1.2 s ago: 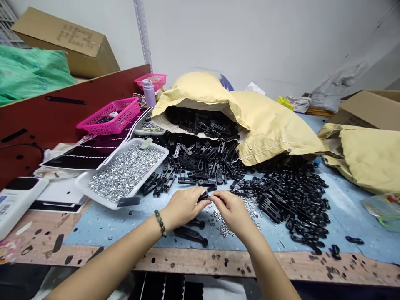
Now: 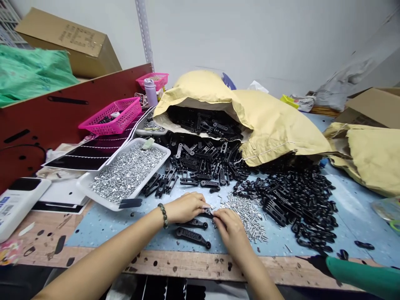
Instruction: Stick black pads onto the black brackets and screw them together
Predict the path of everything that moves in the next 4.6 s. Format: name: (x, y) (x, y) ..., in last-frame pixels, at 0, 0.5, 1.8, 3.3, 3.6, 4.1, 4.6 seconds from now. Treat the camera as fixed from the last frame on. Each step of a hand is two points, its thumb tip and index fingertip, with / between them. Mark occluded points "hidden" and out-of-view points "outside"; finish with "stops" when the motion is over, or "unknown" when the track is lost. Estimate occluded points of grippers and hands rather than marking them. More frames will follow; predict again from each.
black plastic bracket: (205, 213) (201, 215) (198, 219) stops
black plastic bracket: hidden hidden (210, 195) (205, 208) (201, 213) stops
black plastic bracket: hidden hidden hidden hidden hidden (199, 181) (214, 193)
left hand: (206, 210)/(212, 212) (203, 211)/(209, 212) (212, 200)/(208, 199) (204, 207)/(207, 210) (198, 203)/(202, 202) (206, 179)/(204, 184) (219, 197)/(215, 195)
right hand: (217, 218)/(212, 216) (212, 219)/(208, 217) (217, 197)/(215, 197) (216, 208)/(211, 208) (210, 181)/(205, 176) (239, 191)/(241, 192) (231, 196)/(227, 194)

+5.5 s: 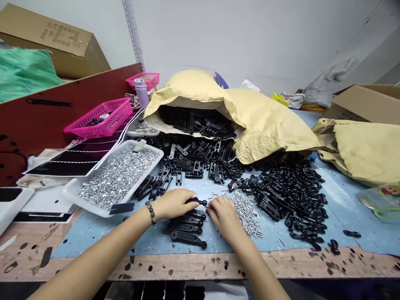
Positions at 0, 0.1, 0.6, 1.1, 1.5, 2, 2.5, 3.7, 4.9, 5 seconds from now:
black plastic bracket: (194, 215) (194, 215) (194, 215) (194, 215) (194, 215) (194, 215) (194, 215) (194, 215) (184, 219) (185, 219)
black plastic bracket: (195, 201) (194, 198) (204, 202) (198, 208) (184, 203) (184, 203) (184, 203) (190, 206) stops
left hand: (198, 200)/(192, 204) (197, 200)/(191, 205) (200, 201)/(204, 203) (196, 205)/(201, 206) (225, 200)/(227, 196) (230, 201)/(231, 202) (196, 198)/(197, 198) (178, 211)/(180, 207) (172, 219)/(178, 220) (173, 225)/(177, 216)
right hand: (211, 210)/(210, 211) (210, 207)/(209, 207) (211, 206)/(210, 201) (213, 209)/(208, 206) (234, 201)/(232, 198) (237, 203)/(233, 200) (230, 199)/(227, 199) (211, 210)/(210, 213) (208, 229)/(198, 227) (207, 225)/(200, 220)

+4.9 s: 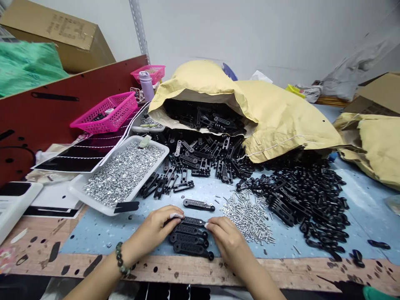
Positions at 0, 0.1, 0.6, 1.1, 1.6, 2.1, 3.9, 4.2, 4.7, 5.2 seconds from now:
green electric screwdriver: outside outside outside outside outside outside (355, 269) (286, 202) (261, 206) (251, 204)
left hand: (178, 220)/(183, 221) (178, 226)/(183, 217) (193, 224)/(194, 196) (223, 193)/(222, 193) (182, 226)/(187, 225) (196, 235)/(202, 241) (198, 250)/(193, 206) (197, 248)/(195, 206) unknown
right hand: (216, 232)/(204, 229) (214, 228)/(206, 222) (226, 200)/(221, 196) (227, 204)/(224, 205) (199, 225)/(194, 231) (220, 207)/(212, 204) (349, 261)/(350, 238) (235, 193)/(237, 186) (218, 200)/(219, 193) (208, 200)/(209, 196)

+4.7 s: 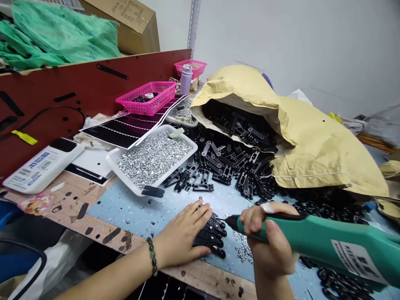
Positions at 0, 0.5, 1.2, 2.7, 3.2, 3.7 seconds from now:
green electric screwdriver: (322, 243) (309, 236) (316, 257) (316, 275) (326, 291) (326, 293)
right hand: (265, 218)/(266, 210) (249, 213)/(250, 210) (255, 232)/(252, 225) (237, 253)/(236, 244) (254, 278)/(249, 266) (253, 280)/(248, 264)

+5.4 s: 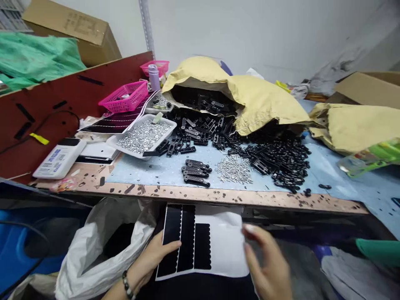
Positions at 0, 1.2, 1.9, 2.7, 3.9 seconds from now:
strip of black adhesive pads: (202, 248) (219, 244) (176, 198) (181, 194) (170, 178)
single black adhesive pad: hidden hidden (193, 196) (193, 179) hidden
left hand: (182, 239)/(181, 230) (159, 230)/(155, 233) (189, 199)/(191, 187) (177, 194)/(189, 178) (176, 176)/(183, 166)

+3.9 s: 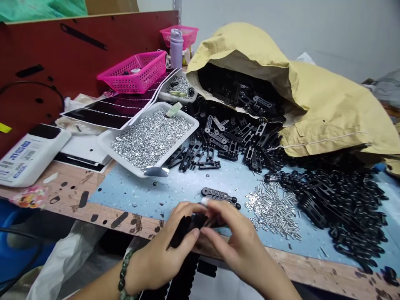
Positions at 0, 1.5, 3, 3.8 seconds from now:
strip of black adhesive pads: (182, 232) (198, 246) (185, 242) (191, 217)
left hand: (192, 225)/(205, 208) (198, 239)/(213, 216) (189, 233)/(205, 209) (196, 217)/(213, 197)
right hand: (213, 223)/(207, 202) (219, 211)/(223, 208) (218, 200)/(221, 212) (210, 213)/(208, 214)

